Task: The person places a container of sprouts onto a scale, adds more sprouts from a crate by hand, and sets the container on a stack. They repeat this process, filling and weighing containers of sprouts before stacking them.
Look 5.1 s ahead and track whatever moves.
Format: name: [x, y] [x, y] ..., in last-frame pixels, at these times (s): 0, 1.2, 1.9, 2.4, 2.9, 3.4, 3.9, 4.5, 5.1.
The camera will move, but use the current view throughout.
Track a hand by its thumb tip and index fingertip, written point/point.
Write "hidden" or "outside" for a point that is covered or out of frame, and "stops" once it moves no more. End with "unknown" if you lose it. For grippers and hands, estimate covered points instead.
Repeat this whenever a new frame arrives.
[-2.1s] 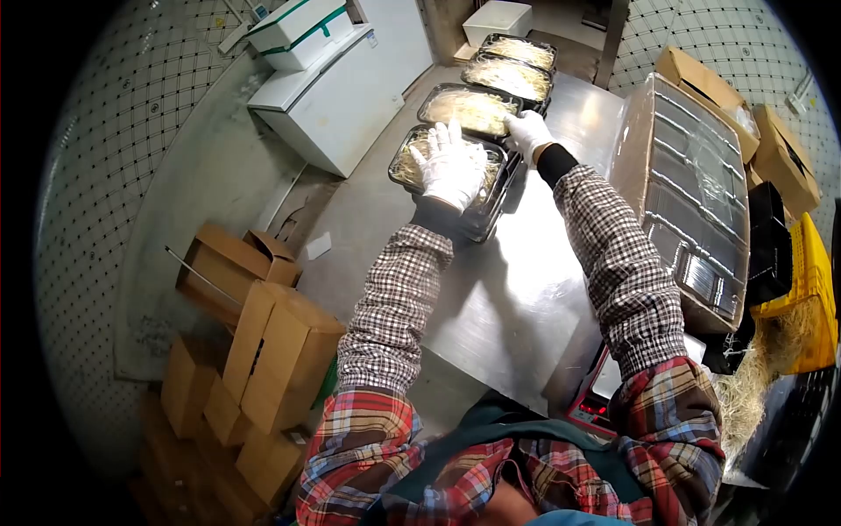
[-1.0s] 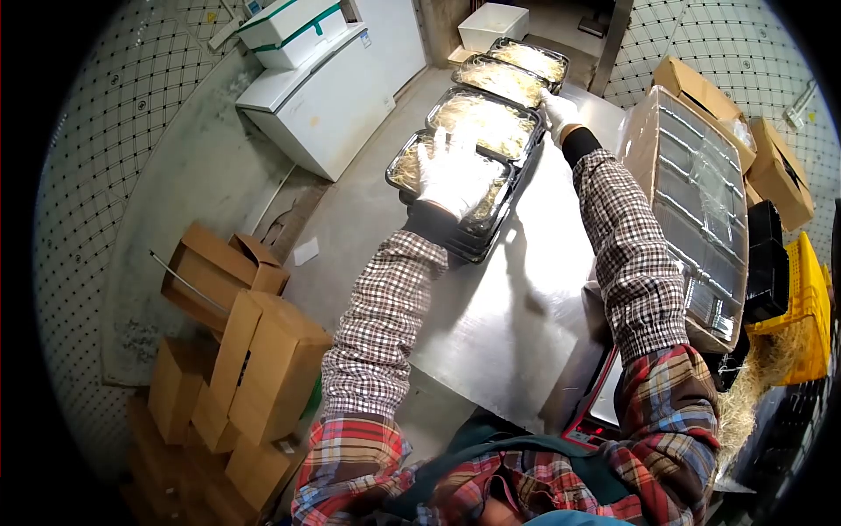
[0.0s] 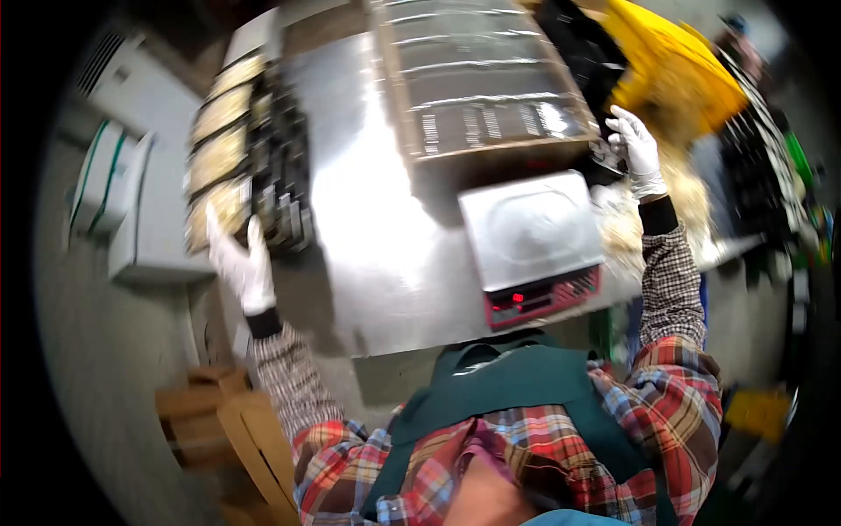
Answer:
bunch of bean sprouts: hidden hidden [641, 172] [635, 187] [630, 192] [630, 190] [629, 192] [641, 191] [625, 196]
left hand: [253, 219]/[212, 202] [663, 182]/[666, 158] [631, 189]/[617, 147] [621, 204]/[620, 168] [621, 216]/[614, 167] [614, 213]/[606, 173] [616, 212]/[607, 179] [615, 203]/[611, 192] [628, 213]/[607, 176]
right hand: [619, 120]/[613, 108] [677, 180]/[674, 155] [658, 183]/[648, 141] [650, 195]/[645, 163] [646, 207]/[634, 167] [646, 196]/[637, 159] [646, 196]/[634, 164] [666, 173]/[657, 168] [640, 224]/[632, 183]

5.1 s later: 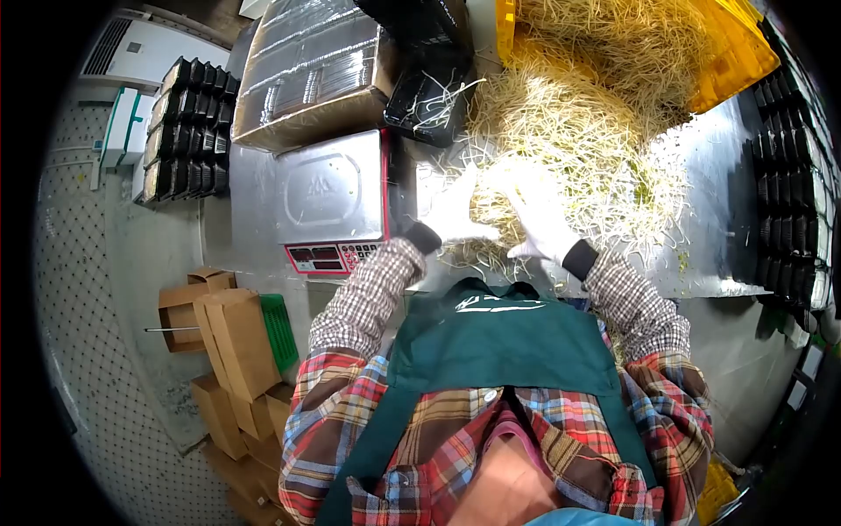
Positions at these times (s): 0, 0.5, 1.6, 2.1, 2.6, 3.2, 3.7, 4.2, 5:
black plastic tray: hidden hidden hidden hidden hidden hidden hidden [417, 44] [403, 80]
bunch of bean sprouts: [494, 204] [507, 182] [579, 190] [512, 200] [530, 215] [491, 207] [481, 201] [481, 186] [523, 167]
left hand: [493, 232]/[476, 166] [494, 195]/[495, 166] [491, 219]/[496, 206] [503, 220]/[490, 160] [496, 215]/[505, 189] [457, 238]/[447, 209] [483, 222]/[493, 225] [419, 68]/[414, 61] [364, 43]/[366, 40]
right hand: [513, 255]/[504, 186] [543, 180]/[520, 133] [630, 187]/[619, 156] [536, 215]/[532, 172] [568, 199]/[557, 191] [518, 204]/[515, 155] [492, 244]/[487, 178] [498, 211]/[493, 153] [542, 189]/[546, 135]

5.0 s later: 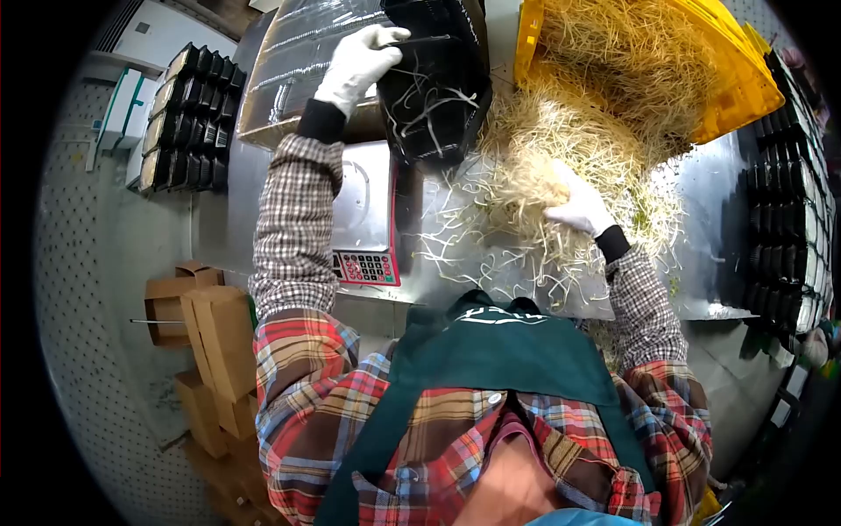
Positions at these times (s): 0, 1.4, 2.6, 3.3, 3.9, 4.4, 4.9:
black plastic tray: [428, 95] [332, 204] [342, 204] [324, 211] [344, 203] [327, 205] [330, 194]
bunch of bean sprouts: [532, 188] [331, 207] [354, 197] [326, 206] [351, 201] [332, 203] [340, 194]
left hand: [392, 51]/[394, 48] [328, 227]/[305, 184] [348, 215]/[334, 176] [320, 220]/[290, 169] [347, 218]/[337, 176] [334, 216]/[328, 180] [329, 207]/[324, 169]
right hand: [549, 212]/[556, 158] [327, 218]/[312, 182] [382, 180]/[376, 173] [335, 193]/[318, 161] [367, 207]/[338, 178] [342, 226]/[331, 194] [435, 270]/[438, 238]

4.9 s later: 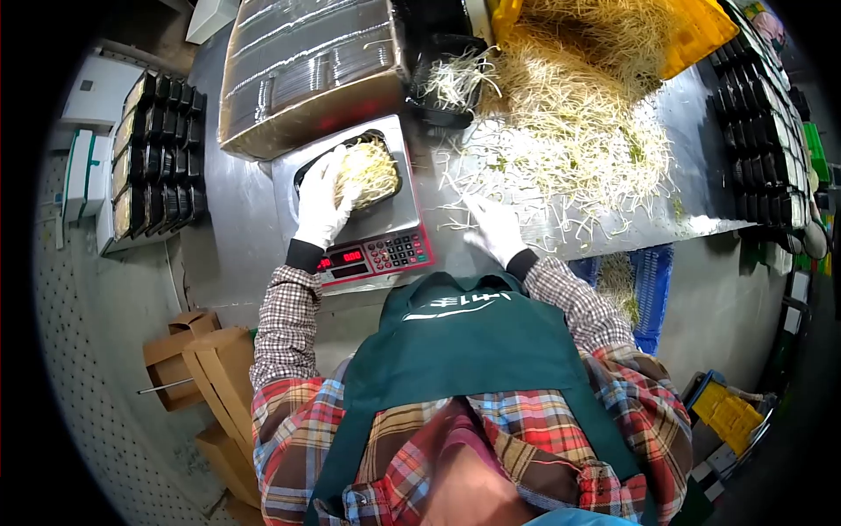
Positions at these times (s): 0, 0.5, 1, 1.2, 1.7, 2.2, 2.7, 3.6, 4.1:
left hand: [352, 189]/[342, 148] [354, 186]/[345, 148] [355, 191]/[336, 150] [423, 201]/[394, 147] [484, 197]/[486, 185] [454, 163]/[478, 155] [491, 178]/[503, 178] [338, 176]/[330, 153] [303, 192]/[290, 173]
right hand: [469, 234]/[466, 200] [530, 168]/[541, 142] [517, 217]/[512, 163] [519, 203]/[515, 190] [549, 172]/[542, 160] [547, 172]/[543, 162] [503, 181]/[499, 171] [380, 143]/[355, 137] [429, 130]/[418, 102]

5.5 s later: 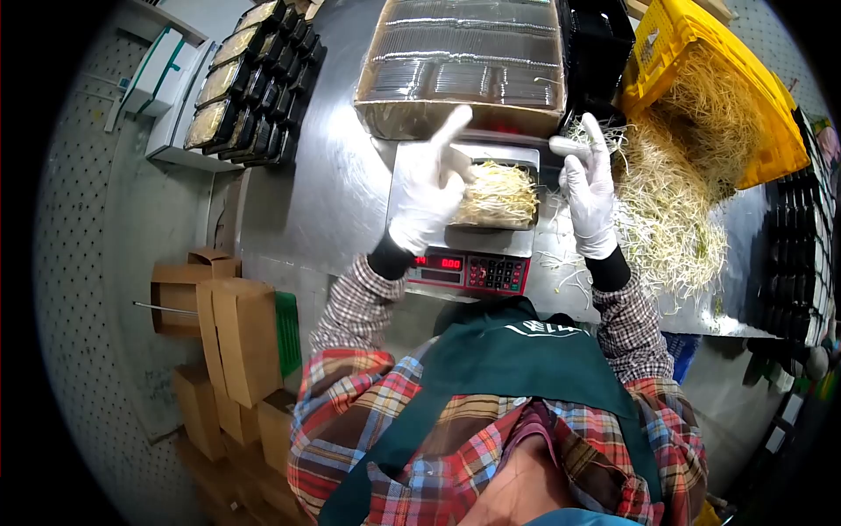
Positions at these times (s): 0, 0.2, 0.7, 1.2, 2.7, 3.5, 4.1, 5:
black plastic tray: [489, 195] [489, 195] [485, 196] [482, 201] [322, 210] stops
black plastic tray: [594, 134] [594, 134] [594, 134] [594, 134] [595, 138] [640, 238] [515, 180] [490, 177]
clear plastic lid: [506, 164] [500, 184] [485, 192] [483, 199] [322, 207] stops
bunch of bean sprouts: [494, 195] [494, 195] [488, 196] [483, 200] [322, 207] stops
left hand: [460, 178]/[463, 119] [477, 180]/[477, 163] [444, 166]/[450, 160] [442, 220]/[439, 214] [438, 161]/[420, 139] [637, 224]/[637, 230] [596, 159]/[569, 116] [669, 183]/[653, 138]
right hand: [567, 159]/[587, 120] [556, 176]/[551, 164] [523, 165]/[520, 165] [524, 222]/[528, 217] [594, 171]/[594, 172] [709, 234]/[715, 217] [674, 213]/[690, 167] [693, 193]/[674, 154]

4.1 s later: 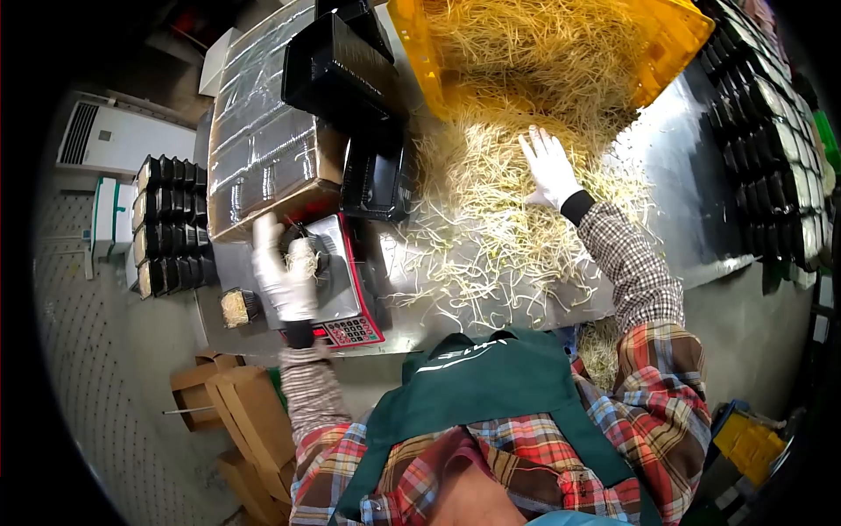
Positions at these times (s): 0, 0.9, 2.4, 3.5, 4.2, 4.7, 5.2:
bunch of bean sprouts: [513, 164] [509, 146] [493, 217] [492, 204] [552, 147] [479, 197] [523, 186]
left hand: [307, 240]/[268, 220] [496, 169]/[470, 123] [474, 244]/[462, 186] [475, 223]/[458, 175] [454, 222]/[458, 185] [463, 221]/[451, 177] [458, 213]/[463, 193]
right hand: [527, 197]/[522, 135] [533, 167]/[510, 124] [530, 249]/[501, 184] [524, 221]/[503, 163] [571, 166]/[567, 143] [512, 199]/[490, 163] [560, 166]/[557, 163]

